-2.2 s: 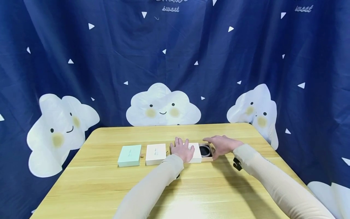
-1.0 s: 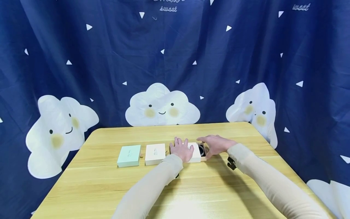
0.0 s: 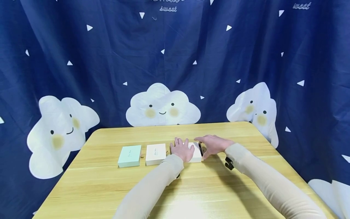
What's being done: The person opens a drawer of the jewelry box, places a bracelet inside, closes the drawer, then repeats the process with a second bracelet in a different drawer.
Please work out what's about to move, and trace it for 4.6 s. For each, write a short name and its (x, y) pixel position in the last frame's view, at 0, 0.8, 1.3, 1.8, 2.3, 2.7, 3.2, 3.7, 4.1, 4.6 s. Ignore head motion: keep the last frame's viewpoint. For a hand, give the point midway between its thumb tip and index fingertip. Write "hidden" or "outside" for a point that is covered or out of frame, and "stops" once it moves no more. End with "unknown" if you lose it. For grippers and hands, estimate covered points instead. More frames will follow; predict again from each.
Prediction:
left hand: (190, 142) (189, 142) (189, 142) (190, 142) (189, 143) (189, 142) (190, 143) (189, 151) (187, 151) (184, 150)

